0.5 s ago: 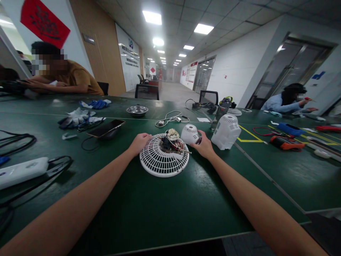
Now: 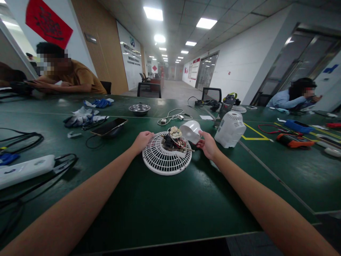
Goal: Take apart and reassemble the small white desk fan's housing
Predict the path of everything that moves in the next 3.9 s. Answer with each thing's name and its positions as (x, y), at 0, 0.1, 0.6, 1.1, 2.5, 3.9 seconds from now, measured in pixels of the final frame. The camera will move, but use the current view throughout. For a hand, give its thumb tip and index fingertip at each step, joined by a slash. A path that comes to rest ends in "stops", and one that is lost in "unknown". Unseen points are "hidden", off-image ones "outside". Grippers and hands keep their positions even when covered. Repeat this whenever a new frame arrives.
white vented motor cover: (191, 132) (190, 131) (186, 124) (174, 137) stops
right hand: (199, 131)/(199, 132) (200, 132)/(197, 135) (191, 135)/(197, 123) (182, 150)/(187, 128) (181, 151)/(183, 130) (184, 153)/(184, 130)

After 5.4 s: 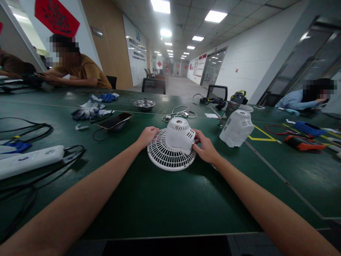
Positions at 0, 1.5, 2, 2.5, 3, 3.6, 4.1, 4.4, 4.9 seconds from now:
left hand: (160, 129)/(160, 133) (160, 129)/(160, 133) (160, 129)/(160, 133) (159, 129)/(160, 133) (160, 129)/(160, 133) (160, 129)/(160, 133) (160, 129)/(161, 133) (160, 129)/(160, 133) (168, 135)/(173, 132)
right hand: (193, 144)/(190, 130) (194, 141)/(192, 139) (194, 141)/(192, 142) (194, 142)/(192, 144) (194, 141)/(192, 141) (194, 142)/(191, 138) (195, 144)/(192, 127) (185, 146)/(189, 127) (188, 144)/(190, 126)

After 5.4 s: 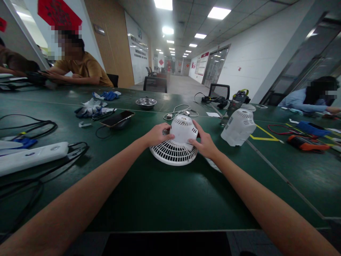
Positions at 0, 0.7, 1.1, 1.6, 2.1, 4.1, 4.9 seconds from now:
round white fan grille with motor: (173, 148) (173, 148) (173, 149) (177, 150) (178, 150) (181, 129) (180, 133)
white vented motor cover: (183, 130) (183, 131) (182, 130) (182, 131) (182, 133) (190, 131) (190, 134)
left hand: (174, 136)/(174, 132) (176, 139)/(175, 129) (175, 141)/(175, 129) (177, 147)/(178, 115) (177, 147)/(180, 121) (167, 126)/(168, 126) (170, 130)/(168, 130)
right hand: (189, 139)/(192, 120) (187, 141)/(190, 121) (186, 141)/(190, 121) (188, 147)/(191, 122) (189, 148)/(188, 123) (196, 133)/(188, 134) (193, 135)/(186, 136)

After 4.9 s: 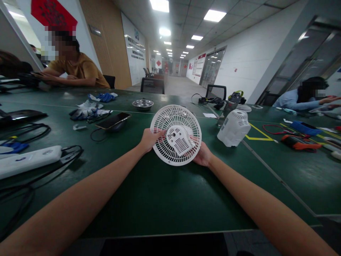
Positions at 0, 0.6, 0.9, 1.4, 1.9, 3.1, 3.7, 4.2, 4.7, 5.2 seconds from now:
white vented motor cover: (186, 135) (199, 130) (211, 132) (212, 133) (212, 133) hidden hidden hidden hidden hidden
white vented motor cover with gray label: hidden hidden hidden hidden hidden hidden (242, 117) (245, 117) (245, 112) (201, 130)
stack of white motor covers: (233, 128) (233, 128) (233, 128) (236, 126) (234, 124) (231, 119) (233, 126) (234, 128) (232, 130) (232, 130)
right hand: (189, 137)/(182, 138) (197, 132)/(200, 128) (210, 138)/(217, 126) (232, 129)/(250, 123) (224, 134)/(238, 131) (223, 127)/(239, 124) (236, 123)/(252, 118) (239, 122)/(255, 120) (239, 123)/(259, 117) (197, 134)/(206, 129)

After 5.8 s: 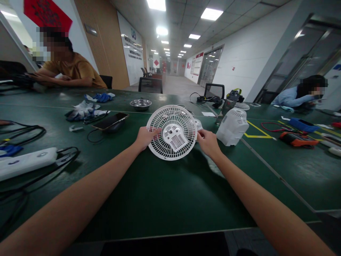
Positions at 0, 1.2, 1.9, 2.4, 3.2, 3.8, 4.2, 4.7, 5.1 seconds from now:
round white fan grille with motor: (172, 133) (170, 143) (168, 147) (168, 148) (168, 150) (168, 150) stops
white vented motor cover with gray label: (198, 127) (192, 127) (192, 127) (195, 128) (173, 132) (175, 133) stops
left hand: (161, 130)/(160, 129) (156, 126)/(161, 131) (154, 132)/(158, 133) (155, 132)/(158, 132) (155, 132)/(157, 133) (156, 131)/(158, 132) (163, 136)/(168, 125) (170, 144)/(172, 131) (169, 143)/(169, 134)
right hand: (193, 132)/(193, 137) (184, 146)/(195, 136) (195, 133)/(202, 123) (204, 127)/(204, 127) (181, 143)/(186, 125) (182, 144)/(187, 125) (183, 144)/(187, 125) (182, 145)/(186, 125) (183, 143)/(185, 122)

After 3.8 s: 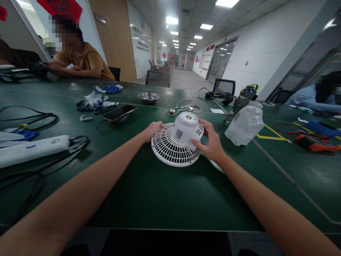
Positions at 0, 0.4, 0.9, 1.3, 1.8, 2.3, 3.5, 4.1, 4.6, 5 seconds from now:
round white fan grille with motor: (175, 146) (177, 147) (176, 149) (176, 148) (176, 148) (178, 148) (182, 150) (181, 150) (182, 142) (181, 141)
white vented motor cover with gray label: (188, 128) (189, 129) (189, 129) (188, 130) (187, 129) (189, 131) (189, 131) (189, 133) (194, 126) (197, 127)
left hand: (164, 126)/(166, 127) (172, 130)/(179, 119) (179, 139)/(182, 127) (178, 138)/(179, 129) (181, 140)/(181, 127) (179, 140)/(180, 125) (183, 149)/(186, 118) (181, 151)/(185, 119) (173, 123)/(173, 113) (162, 116)/(166, 120)
right hand: (192, 141)/(198, 120) (193, 141)/(198, 121) (192, 142)/(197, 121) (193, 140)/(197, 118) (189, 141)/(196, 116) (191, 143)/(198, 116) (195, 147)/(195, 120) (194, 148)/(194, 120) (196, 140)/(202, 115) (195, 142)/(204, 117)

